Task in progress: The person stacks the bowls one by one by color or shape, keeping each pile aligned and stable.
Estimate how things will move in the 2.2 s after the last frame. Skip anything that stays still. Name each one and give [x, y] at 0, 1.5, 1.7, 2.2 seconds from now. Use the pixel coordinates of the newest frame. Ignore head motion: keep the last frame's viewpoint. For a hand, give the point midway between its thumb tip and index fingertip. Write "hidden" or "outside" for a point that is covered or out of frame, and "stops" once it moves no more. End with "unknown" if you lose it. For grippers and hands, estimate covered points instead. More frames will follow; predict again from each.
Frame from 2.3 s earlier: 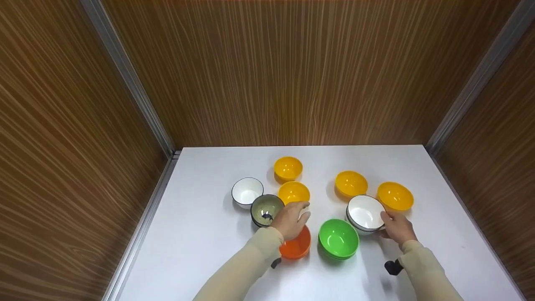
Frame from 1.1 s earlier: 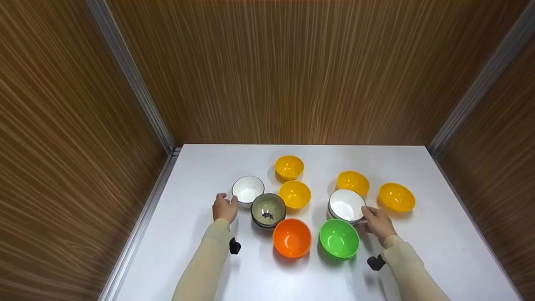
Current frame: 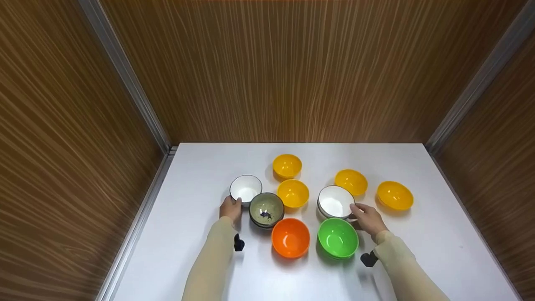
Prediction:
white bowl with dark rim: [246, 190] [243, 190] [239, 188] [237, 175]

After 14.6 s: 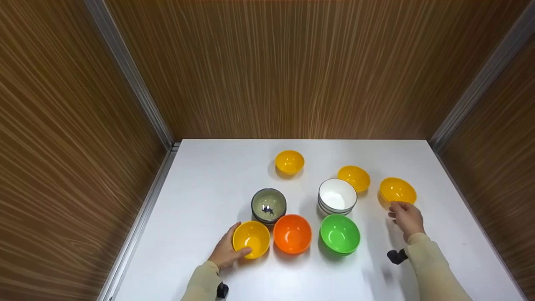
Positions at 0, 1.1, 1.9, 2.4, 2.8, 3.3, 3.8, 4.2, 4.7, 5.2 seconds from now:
yellow bowl: [397, 192] [398, 193] [397, 193] [402, 187] [393, 174] [355, 171] [325, 186] [295, 202] [274, 217] [259, 225]
left hand: [251, 233] [242, 226] [242, 226] [242, 224] [238, 218] [243, 212] [257, 212] [257, 209] [255, 218] [249, 221]
right hand: [396, 200] [408, 201] [408, 204] [412, 198] [408, 182] [374, 174] [345, 184] [316, 197] [294, 209] [280, 216]

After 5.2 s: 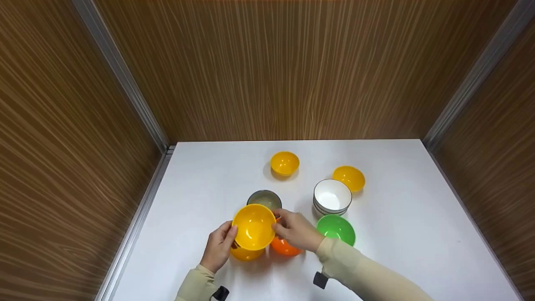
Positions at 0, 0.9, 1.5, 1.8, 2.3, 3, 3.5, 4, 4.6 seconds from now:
yellow bowl: [254, 227] [242, 236] [244, 240] [245, 239] stops
left hand: [244, 223] [233, 223] [235, 228] [236, 228] [238, 229] [251, 238] stops
right hand: [275, 218] [260, 232] [260, 237] [260, 238] [263, 241] [266, 238] [284, 218] [309, 200] [349, 177]

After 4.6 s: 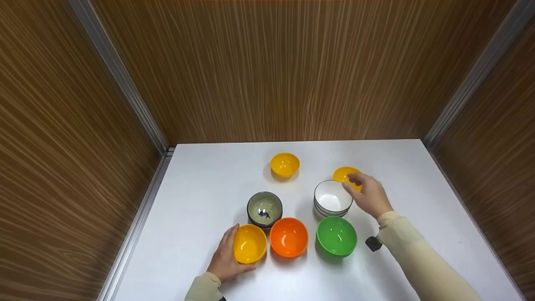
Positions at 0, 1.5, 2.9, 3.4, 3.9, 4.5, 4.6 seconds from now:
yellow bowl: [348, 178] [348, 178] [350, 179] [351, 180] [361, 181] [366, 167] [364, 168]
right hand: [349, 178] [375, 184] [360, 190] [363, 192] [374, 193] [381, 177] [379, 176]

